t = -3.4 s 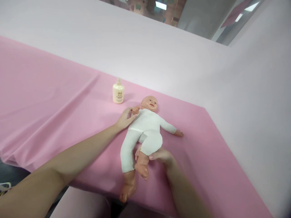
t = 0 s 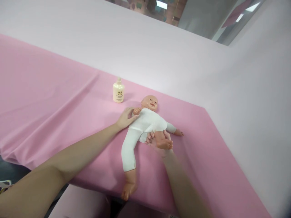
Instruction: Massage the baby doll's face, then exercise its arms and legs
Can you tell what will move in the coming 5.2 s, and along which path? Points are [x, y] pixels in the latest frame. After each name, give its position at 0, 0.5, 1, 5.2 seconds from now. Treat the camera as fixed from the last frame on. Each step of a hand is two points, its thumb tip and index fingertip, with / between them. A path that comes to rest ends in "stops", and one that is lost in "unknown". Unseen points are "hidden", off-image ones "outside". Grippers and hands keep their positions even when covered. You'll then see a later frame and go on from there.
left hand: [139, 114]/[137, 112] [130, 104]/[130, 104] [129, 102]/[127, 103] [140, 120]/[140, 114]
right hand: [163, 129]/[154, 137] [158, 155]/[144, 155] [160, 166]/[145, 163] unknown

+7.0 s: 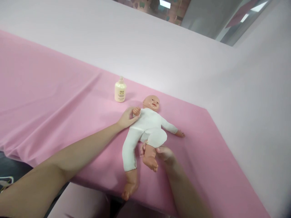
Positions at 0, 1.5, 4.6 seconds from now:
right hand: [156, 148]/[143, 149] [153, 163]/[143, 161] [163, 133]/[152, 140]

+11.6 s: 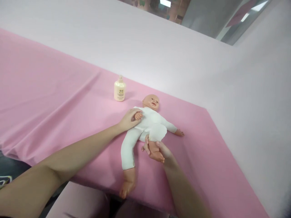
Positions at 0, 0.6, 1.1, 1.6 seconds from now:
right hand: [156, 140]/[148, 143] [158, 142]/[147, 144] [159, 143]/[147, 148] [159, 145]/[145, 148]

